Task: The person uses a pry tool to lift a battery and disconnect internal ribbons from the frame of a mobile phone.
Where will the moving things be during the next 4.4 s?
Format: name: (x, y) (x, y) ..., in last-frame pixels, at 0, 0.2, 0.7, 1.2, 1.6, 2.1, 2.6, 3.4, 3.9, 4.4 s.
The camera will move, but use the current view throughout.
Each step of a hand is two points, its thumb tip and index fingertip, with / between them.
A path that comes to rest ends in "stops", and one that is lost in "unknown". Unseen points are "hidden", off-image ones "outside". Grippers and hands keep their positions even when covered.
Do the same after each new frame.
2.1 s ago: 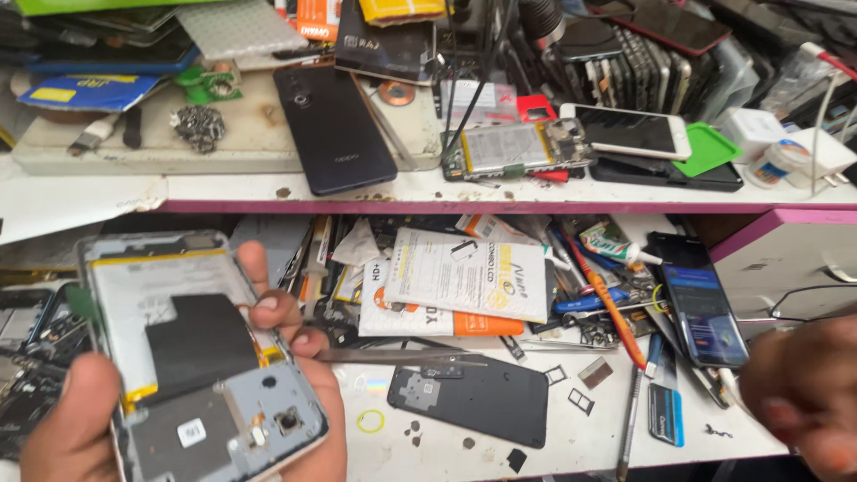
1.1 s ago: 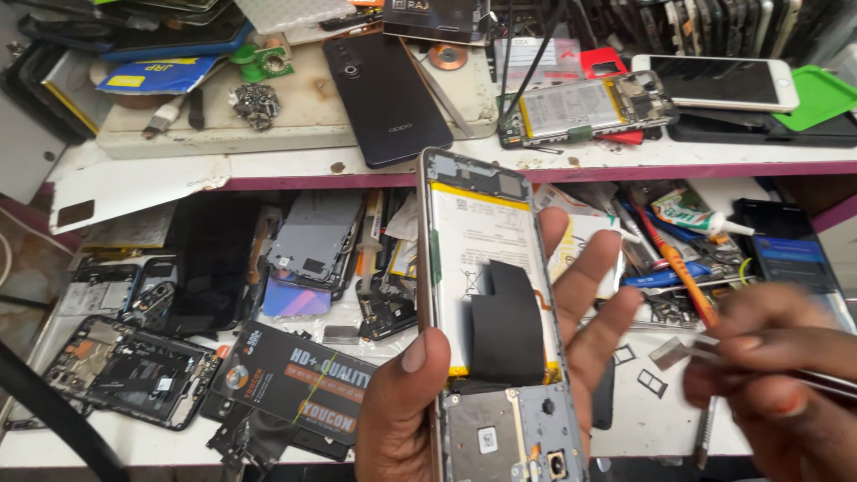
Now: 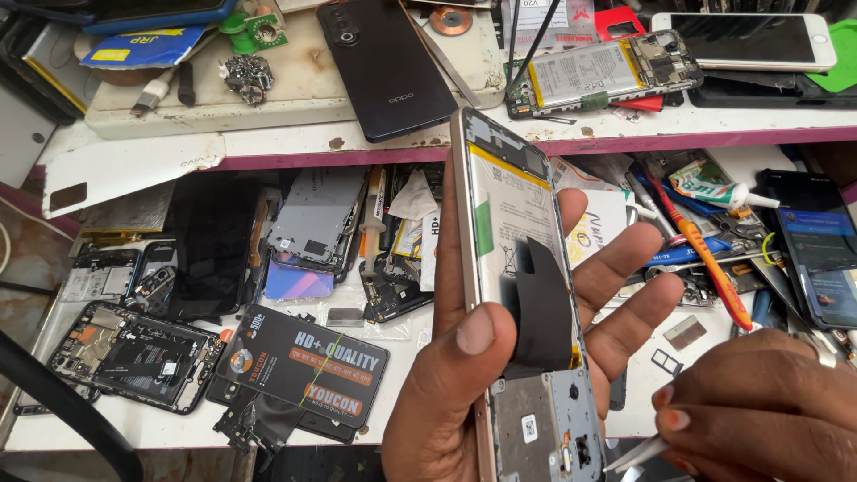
opened smartphone with exposed battery: (525, 305) (530, 306) (541, 306) (547, 315) (553, 317) (558, 321) (554, 317) (529, 305) (527, 307) (520, 305)
thin metal pry tool: (643, 453) (649, 449) (627, 449) (614, 457) (611, 473) hidden hidden hidden (616, 462) (604, 469)
left hand: (480, 300)/(498, 172) (490, 304)/(488, 170) (539, 298)/(496, 172) (542, 303)/(524, 188) (523, 302)/(537, 220) (546, 309)/(550, 189) (535, 300)/(540, 195) (480, 289)/(596, 248) (464, 293)/(589, 236) (464, 289)/(550, 237)
right hand: (655, 446)/(677, 417) (666, 442)/(686, 416) (656, 450)/(650, 422) (644, 469)/(638, 438) (636, 469)/(637, 432) (657, 465)/(667, 428) (638, 457)/(676, 447) (623, 474)/(633, 463) (623, 462)/(637, 438) (626, 469)/(631, 442)

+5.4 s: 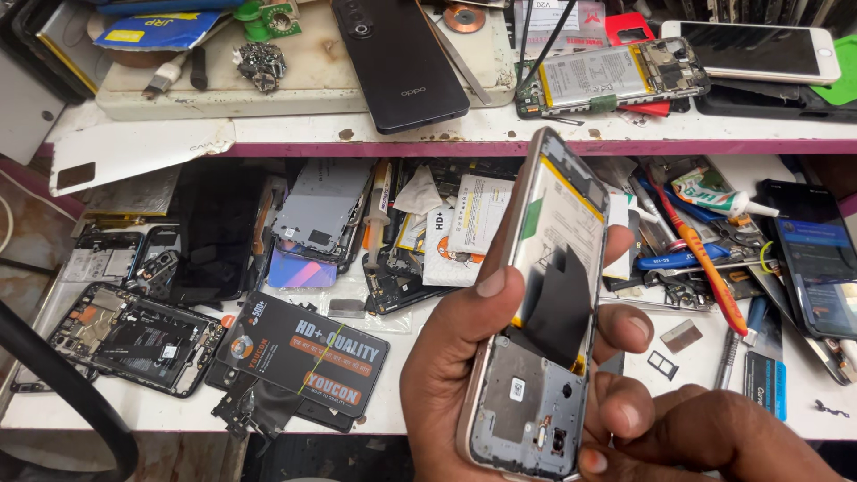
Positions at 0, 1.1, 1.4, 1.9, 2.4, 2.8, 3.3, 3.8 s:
opened smartphone with exposed battery: (540, 305) (544, 306) (544, 306) (543, 306) (529, 299) (522, 298) (504, 295) (491, 291)
thin metal pry tool: hidden hidden hidden hidden (582, 462) (583, 455) (604, 437) hidden
left hand: (493, 274)/(598, 252) (516, 281)/(568, 237) (506, 282)/(605, 245) (498, 284)/(604, 246) (494, 285)/(503, 199) (493, 294)/(476, 169) (479, 289)/(505, 184) (485, 274)/(498, 184)
right hand: (620, 469)/(633, 454) (627, 469)/(649, 447) (618, 473)/(637, 452) (624, 475)/(632, 453) outside/(610, 463) outside/(606, 448) (620, 451)/(615, 425) (624, 411)/(643, 383)

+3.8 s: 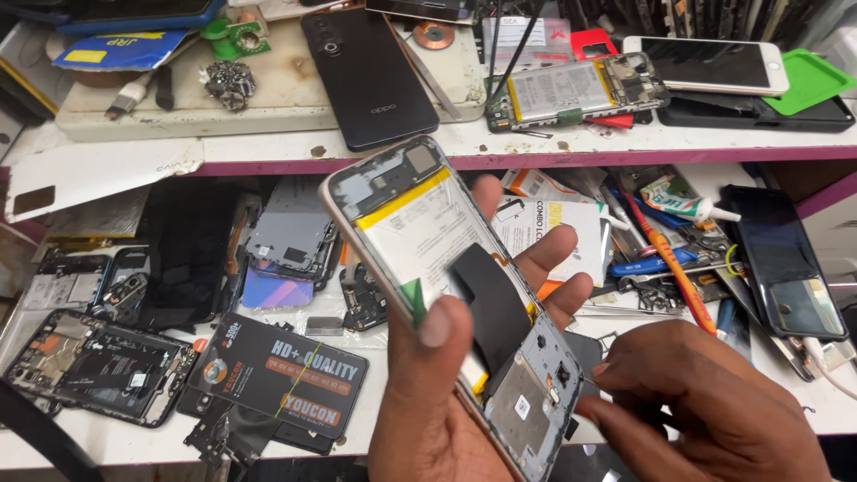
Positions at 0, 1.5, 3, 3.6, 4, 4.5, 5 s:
opened smartphone with exposed battery: (458, 305) (520, 296) (504, 299) (500, 301) (498, 303) (509, 314) (508, 313)
thin metal pry tool: hidden hidden hidden (612, 428) (601, 433) (598, 442) (591, 448)
left hand: (444, 292)/(465, 199) (504, 287)/(523, 207) (440, 257)/(517, 208) (432, 248)/(543, 234) (421, 258)/(544, 231) (434, 273)/(553, 241) (412, 261)/(552, 240)
right hand: (598, 415)/(615, 386) (611, 415)/(607, 399) (621, 432)/(615, 411) (636, 440)/(634, 413) (613, 438)/(621, 415) (629, 456)/(610, 425) (609, 472)/(611, 441)

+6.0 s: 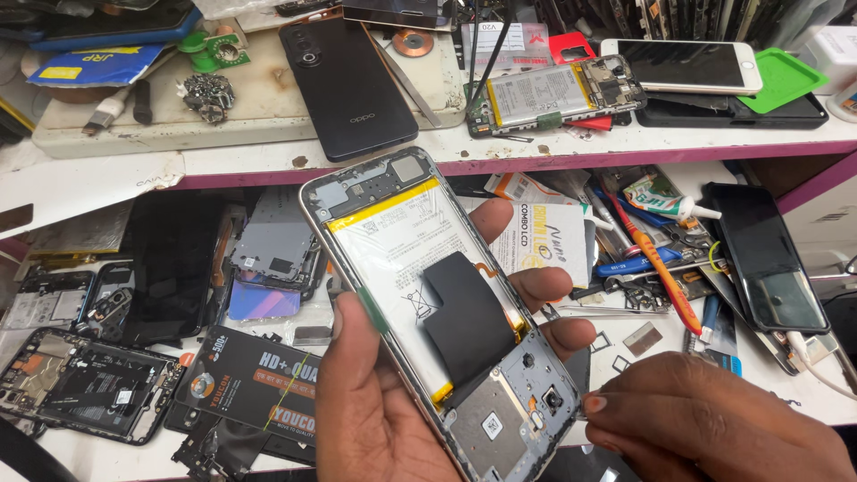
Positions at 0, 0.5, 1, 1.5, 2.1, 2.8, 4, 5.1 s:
opened smartphone with exposed battery: (445, 315) (439, 312) (431, 310) (430, 307) (421, 310) (404, 316) (398, 322) (410, 322)
thin metal pry tool: (581, 415) (569, 416) (571, 411) (584, 409) (579, 407) (577, 398) (566, 402) (565, 407)
left hand: (332, 298)/(420, 204) (347, 299)/(433, 216) (335, 305)/(413, 207) (332, 309)/(442, 214) (318, 317)/(407, 198) (325, 350)/(449, 219) (327, 344)/(438, 223) (326, 346)/(443, 228)
right hand: (598, 444)/(601, 410) (580, 444)/(595, 412) (582, 425)/(588, 407) (587, 428)/(602, 400) (588, 425)/(597, 402) (589, 419)/(594, 393) (587, 423)/(576, 395) (576, 426)/(578, 400)

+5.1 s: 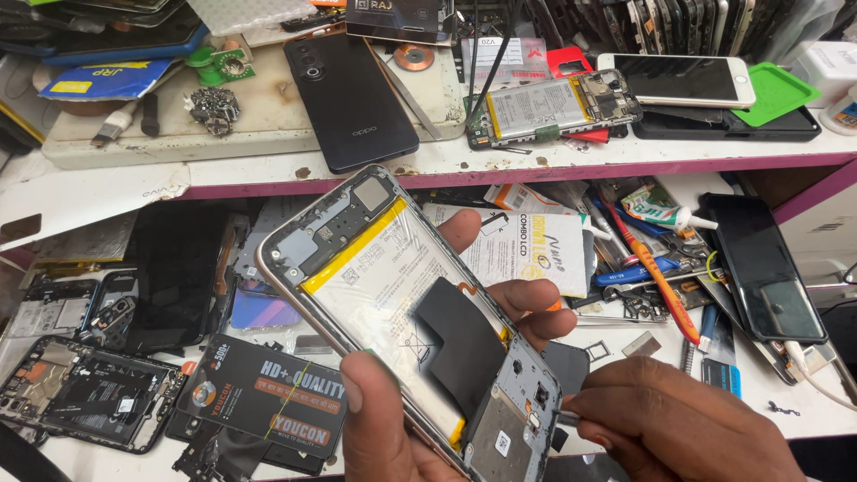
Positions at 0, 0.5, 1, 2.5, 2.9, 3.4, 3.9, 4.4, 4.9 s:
thin metal pry tool: (569, 415) (572, 417) (573, 417) (580, 425) (567, 421) (563, 423) (565, 420) (561, 438) (558, 419)
left hand: (338, 351)/(450, 236) (342, 348)/(459, 237) (345, 342)/(459, 236) (328, 344)/(435, 234) (327, 342)/(444, 235) (325, 341)/(443, 238) (320, 344)/(442, 236) (325, 342)/(442, 237) (338, 332)/(447, 240)

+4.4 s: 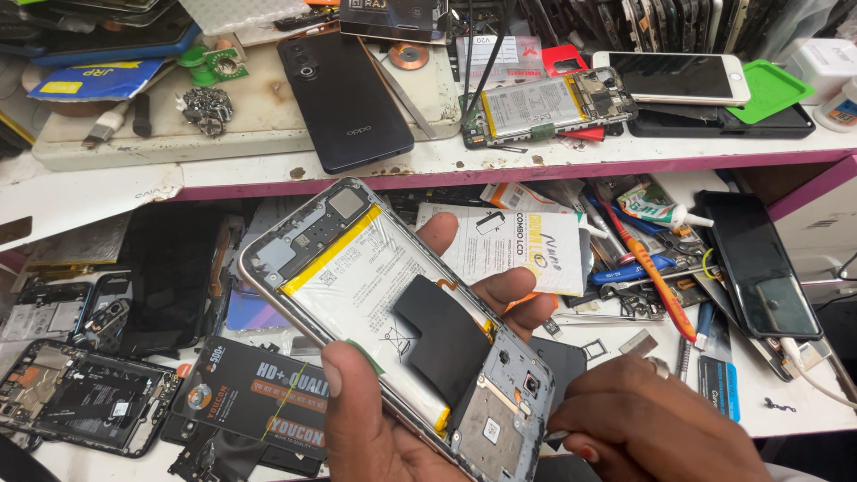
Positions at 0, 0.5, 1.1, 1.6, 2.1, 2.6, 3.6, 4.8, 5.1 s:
opened smartphone with exposed battery: (402, 332) (408, 330) (474, 331) (457, 332) (457, 332) (419, 335) (479, 331) (440, 333) (426, 329)
thin metal pry tool: (554, 436) (551, 418) (565, 436) (558, 427) (556, 430) (554, 434) (554, 424) (550, 437) (560, 425)
left hand: (314, 345)/(433, 239) (327, 335)/(438, 241) (393, 291)/(501, 258) (378, 299)/(468, 256) (373, 302)/(483, 255) (348, 334)/(446, 247) (432, 305)/(484, 245) (364, 330)/(460, 254) (363, 352)/(449, 242)
right hand: (567, 435)/(569, 421) (572, 441)/(571, 409) outside/(580, 463) (560, 476)/(567, 455) (563, 476)/(561, 451) (573, 455)/(577, 425) (576, 470)/(564, 450) (569, 464)/(564, 439) (564, 442)/(584, 425)

